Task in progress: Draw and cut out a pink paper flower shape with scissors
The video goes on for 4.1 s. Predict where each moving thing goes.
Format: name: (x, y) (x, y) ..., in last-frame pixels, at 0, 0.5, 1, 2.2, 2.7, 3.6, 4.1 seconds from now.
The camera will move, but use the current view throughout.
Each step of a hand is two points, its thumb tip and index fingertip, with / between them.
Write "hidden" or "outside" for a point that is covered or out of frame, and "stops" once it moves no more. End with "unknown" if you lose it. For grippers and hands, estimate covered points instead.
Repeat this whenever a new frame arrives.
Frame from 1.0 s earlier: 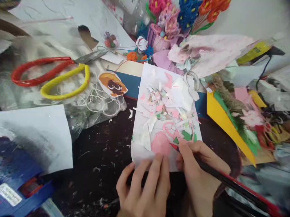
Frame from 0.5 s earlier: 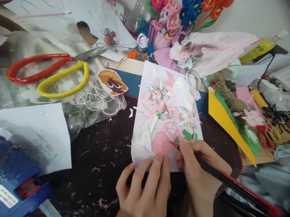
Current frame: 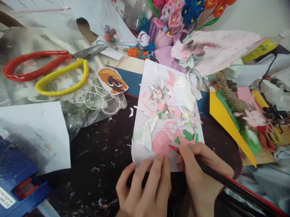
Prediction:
right hand: (179, 144)/(183, 160) (180, 142)/(184, 160) (179, 144)/(183, 162) (182, 144)/(185, 165) (180, 143)/(184, 162) (179, 147)/(183, 164) (181, 146)/(187, 167)

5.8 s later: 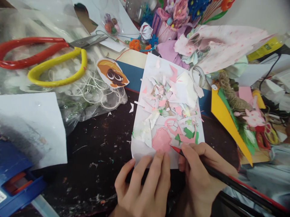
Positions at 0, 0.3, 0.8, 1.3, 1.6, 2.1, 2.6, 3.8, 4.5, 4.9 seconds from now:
red and black pen: (227, 180) (227, 179) (226, 179) (226, 179) (228, 179) (228, 179) (228, 178) (227, 178) (232, 183) (274, 176)
left hand: (162, 163)/(170, 156) (163, 163)/(171, 155) (161, 161)/(170, 157) (162, 163)/(170, 157) (162, 162)/(169, 156) (163, 161)/(170, 156) (162, 162)/(169, 157) (162, 161)/(170, 157) (162, 162)/(169, 156) (162, 169)/(169, 159)
right hand: (183, 144)/(186, 163) (182, 144)/(186, 163) (181, 143)/(185, 161) (182, 144)/(184, 161) (184, 144)/(188, 163) (182, 143)/(185, 162) (182, 144)/(185, 162) (180, 144)/(186, 164) (193, 148)/(198, 172) (211, 142)/(219, 144)

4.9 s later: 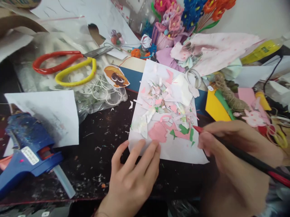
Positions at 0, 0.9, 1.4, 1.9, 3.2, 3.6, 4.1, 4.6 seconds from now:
red and black pen: (242, 156) (210, 127) (199, 124) (192, 130) (191, 131) (191, 131) stops
left hand: (156, 157)/(162, 148) (153, 155)/(159, 144) stops
right hand: (197, 132)/(202, 133) (167, 117)/(167, 113) (158, 123)/(167, 131) (156, 121)/(163, 133) (156, 126)/(166, 137) stops

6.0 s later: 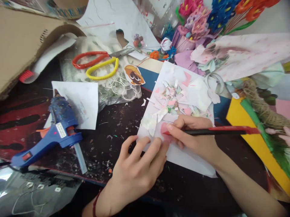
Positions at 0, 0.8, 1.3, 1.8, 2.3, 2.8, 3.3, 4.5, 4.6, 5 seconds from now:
red and black pen: (209, 131) (225, 128) (211, 130) (210, 130) (209, 129) (210, 129) (210, 129) (215, 133) stops
left hand: (160, 153)/(167, 144) (168, 154)/(170, 140) (165, 151)/(170, 138) (164, 150)/(169, 138) (165, 150)/(168, 138) (165, 151)/(167, 138) (165, 151)/(168, 138) (165, 149)/(168, 141) stops
right hand: (167, 125)/(178, 138) (181, 116)/(187, 128) (173, 116)/(180, 130) (170, 118)/(177, 131) (169, 119)/(178, 132) (169, 120)/(178, 133) (170, 120)/(179, 134) (173, 123)/(184, 139) stops

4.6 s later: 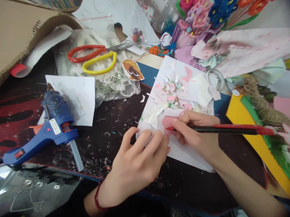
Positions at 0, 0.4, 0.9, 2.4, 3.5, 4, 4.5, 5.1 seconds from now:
red and black pen: (215, 129) (214, 129) (215, 129) (215, 128) (216, 129) (216, 127) (254, 117) (193, 117)
left hand: (164, 146)/(168, 137) (164, 147)/(167, 138) (163, 147)/(167, 139) (162, 146)/(167, 137) (161, 147)/(166, 138) (162, 148)/(166, 140) (164, 141)/(167, 137) (166, 162)/(163, 155)
right hand: (172, 119)/(183, 135) (171, 120)/(182, 135) (170, 120)/(183, 135) (170, 120)/(182, 135) (171, 122)/(183, 137) (171, 123)/(183, 139) (207, 97)/(214, 113) (201, 105)/(189, 96)

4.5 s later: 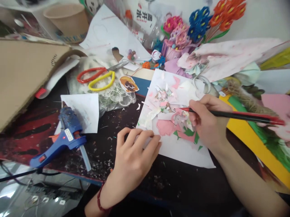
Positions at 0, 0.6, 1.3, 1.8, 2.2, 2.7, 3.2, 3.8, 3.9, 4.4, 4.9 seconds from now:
red and black pen: (224, 115) (183, 119) (181, 119) stops
pink paper flower piece: (166, 127) (166, 127) (180, 108) (208, 64) (209, 58) (213, 58) (244, 47) (231, 54) (230, 55) (229, 56) (231, 54)
scissors with red and yellow handles: (102, 74) (102, 74) (102, 74) (102, 74) (105, 70) (103, 25) (171, 95) (167, 91) (166, 92) (165, 93) (164, 94)
left hand: (158, 141)/(160, 138) (161, 160)/(158, 153) (176, 139)/(186, 132) (75, 98)/(80, 102) (106, 77)/(103, 69) (107, 39)/(92, 37) (172, 103)/(163, 83) (167, 101)/(159, 80) (166, 102)/(158, 81) (164, 105)/(155, 86) (164, 105)/(153, 97)
right hand: (188, 102)/(196, 114) (189, 108)/(178, 101) (200, 125)/(177, 126) (220, 69)/(212, 72) (234, 64)/(214, 76) (249, 61)/(233, 68) outside/(269, 58) (262, 64)/(262, 45) (259, 64)/(262, 43) (259, 64)/(268, 40) (265, 63)/(279, 33)

